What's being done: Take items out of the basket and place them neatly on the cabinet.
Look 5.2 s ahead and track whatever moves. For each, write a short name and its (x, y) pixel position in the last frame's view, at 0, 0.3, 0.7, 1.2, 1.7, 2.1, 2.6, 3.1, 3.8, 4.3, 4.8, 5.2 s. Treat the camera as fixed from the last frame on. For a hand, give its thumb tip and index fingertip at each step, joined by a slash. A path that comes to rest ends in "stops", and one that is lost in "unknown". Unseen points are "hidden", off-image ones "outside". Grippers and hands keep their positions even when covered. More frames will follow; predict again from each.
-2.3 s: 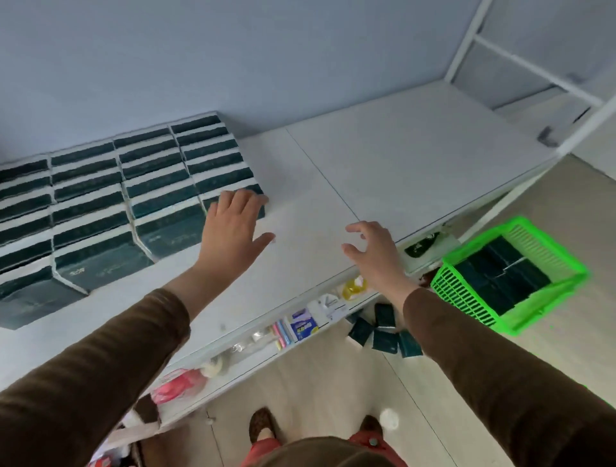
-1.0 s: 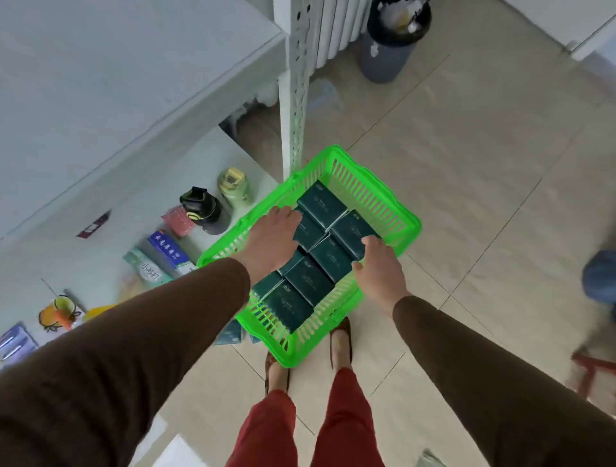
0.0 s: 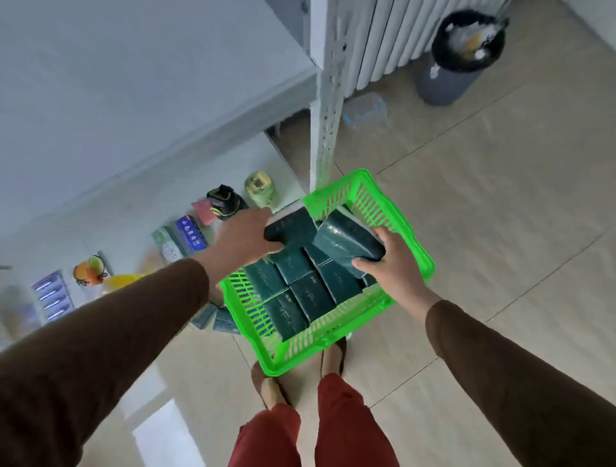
dark green tissue pack: (291, 224) (86, 257) outside outside outside outside outside outside stops
dark green tissue pack: (347, 240) (171, 220) outside outside outside outside outside stops
dark green tissue pack: hidden (281, 318) (281, 318) (281, 318) (281, 318) (281, 318) (281, 318) (281, 318) (281, 318) (281, 318) (279, 310) (286, 307)
left hand: (283, 246)/(270, 221) (62, 293)/(37, 275) outside outside outside outside outside outside (215, 317)/(217, 281) (252, 280)/(257, 263) (264, 296)/(268, 255) (254, 274)/(260, 261)
right hand: (352, 263)/(363, 239) (190, 238)/(216, 170) outside outside outside outside outside outside (307, 323)/(311, 298) (296, 320)/(299, 309) (288, 319)/(300, 305) (289, 314)/(306, 304)

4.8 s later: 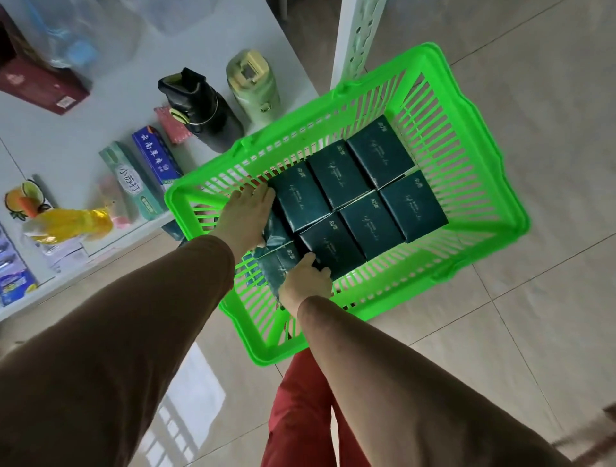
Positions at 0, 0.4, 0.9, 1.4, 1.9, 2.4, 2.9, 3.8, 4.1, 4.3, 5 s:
dark green tissue pack: (280, 267) (289, 269) outside hidden hidden hidden hidden hidden hidden hidden hidden
dark green tissue pack: (300, 195) (300, 195) (300, 195) (300, 195) (300, 195) (300, 195) (300, 195) (300, 195) (300, 195) (300, 195) (302, 209)
left hand: (259, 248)/(266, 191) (242, 220)/(251, 199) outside unknown
right hand: (291, 281)/(309, 262) (293, 280)/(318, 265) outside unknown

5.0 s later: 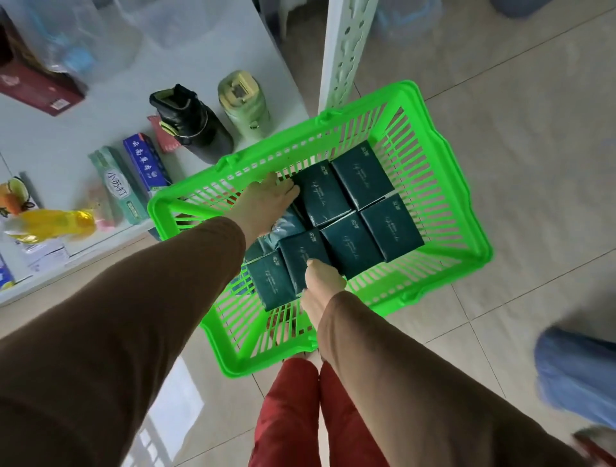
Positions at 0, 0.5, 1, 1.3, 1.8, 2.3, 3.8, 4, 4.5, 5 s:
dark green tissue pack: (284, 223) (198, 204) hidden hidden hidden hidden hidden hidden hidden hidden
dark green tissue pack: (304, 256) (286, 241) hidden hidden hidden hidden hidden hidden hidden hidden
dark green tissue pack: (321, 193) (321, 193) (321, 193) (321, 193) (321, 193) (321, 193) (321, 193) (321, 193) (321, 193) (319, 208)
dark green tissue pack: (351, 245) (351, 245) (351, 245) (351, 245) (351, 245) (351, 245) (351, 245) (351, 245) (351, 245) (332, 250)
left hand: (265, 217)/(289, 186) (192, 229)/(159, 204) unknown
right hand: (311, 265)/(317, 268) (293, 245)/(312, 261) unknown

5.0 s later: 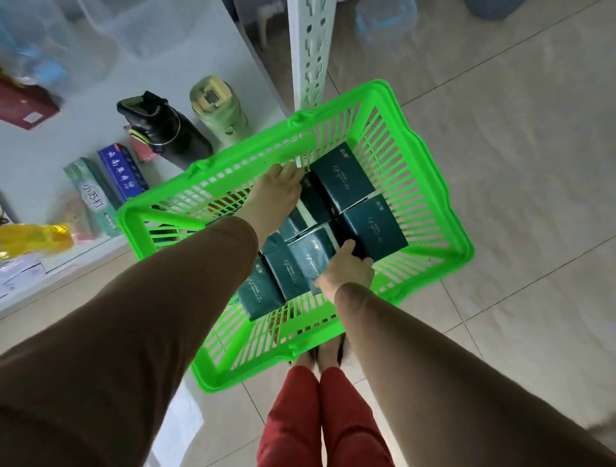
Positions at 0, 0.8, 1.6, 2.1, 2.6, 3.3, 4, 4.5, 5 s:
dark green tissue pack: (342, 176) (342, 176) (342, 176) (342, 176) (342, 176) (342, 176) (342, 176) (339, 195) (233, 196)
dark green tissue pack: (374, 227) (374, 227) (374, 227) (374, 227) (374, 227) (374, 227) (374, 227) (358, 229) (319, 215)

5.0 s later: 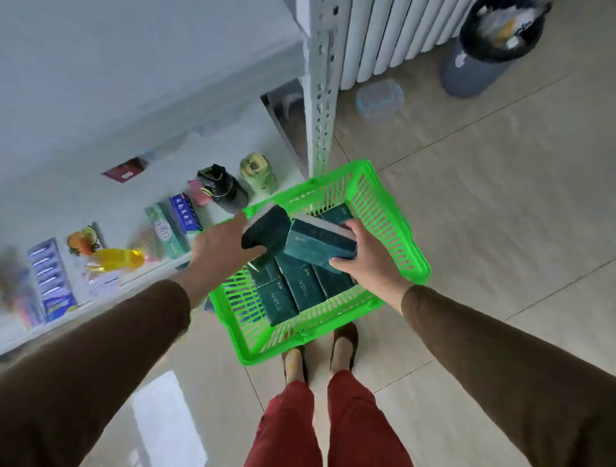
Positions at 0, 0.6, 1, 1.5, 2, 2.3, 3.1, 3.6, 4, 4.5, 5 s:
dark green tissue pack: (267, 231) outside outside outside outside outside stops
dark green tissue pack: (321, 243) outside outside outside outside outside stops
dark green tissue pack: hidden hidden hidden hidden hidden hidden (261, 266) (261, 266) (265, 274) (267, 270) (152, 231)
dark green tissue pack: hidden hidden hidden hidden hidden hidden (272, 300) (272, 300) (269, 294) (272, 299) (235, 256)
left hand: (265, 249)/(243, 229) outside outside outside outside outside (147, 308)/(155, 269) (241, 263)/(252, 253) (266, 261)/(271, 253) (260, 260)/(262, 251) (150, 253)/(128, 223)
right hand: (330, 262)/(341, 233) outside outside outside outside outside (244, 320)/(255, 303) (276, 309)/(289, 299) (277, 305)/(290, 297) (280, 310)/(294, 300) (251, 271)/(273, 234)

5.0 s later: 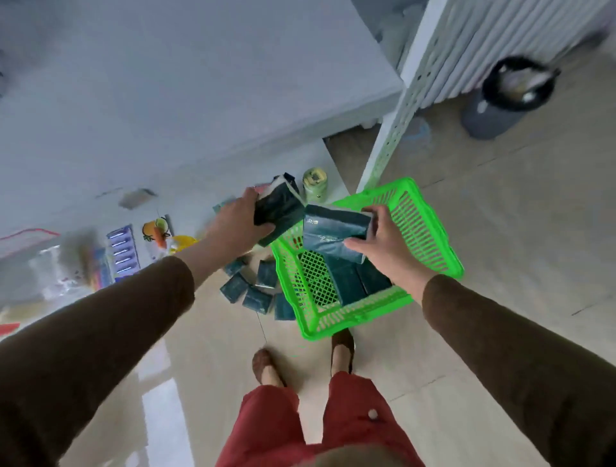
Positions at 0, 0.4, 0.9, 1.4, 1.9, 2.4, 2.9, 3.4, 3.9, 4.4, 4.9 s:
dark green tissue pack: (278, 209) outside outside outside outside outside stops
dark green tissue pack: (338, 231) (84, 163) outside outside stops
dark green tissue pack: (334, 251) (334, 251) (334, 251) (334, 251) (334, 251) (334, 251) (334, 251) (334, 251) (333, 261) (316, 238) (80, 135)
dark green tissue pack: (347, 282) (347, 282) (347, 282) (347, 282) (347, 282) (347, 282) (347, 282) (347, 282) (339, 280) (361, 251) (197, 129)
left hand: (270, 226)/(256, 203) outside outside outside outside (31, 194)/(29, 155) (279, 277)/(288, 253) (317, 249)/(332, 240) (325, 249)/(339, 240) (312, 247)/(299, 234) (63, 164)/(43, 134)
right hand: (345, 244)/(361, 220) (93, 169)/(148, 153) outside outside outside (118, 225)/(131, 198) (341, 306)/(351, 288) (354, 287)/(362, 281) (344, 292)/(359, 278) (358, 263)/(370, 252) (215, 172)/(238, 116)

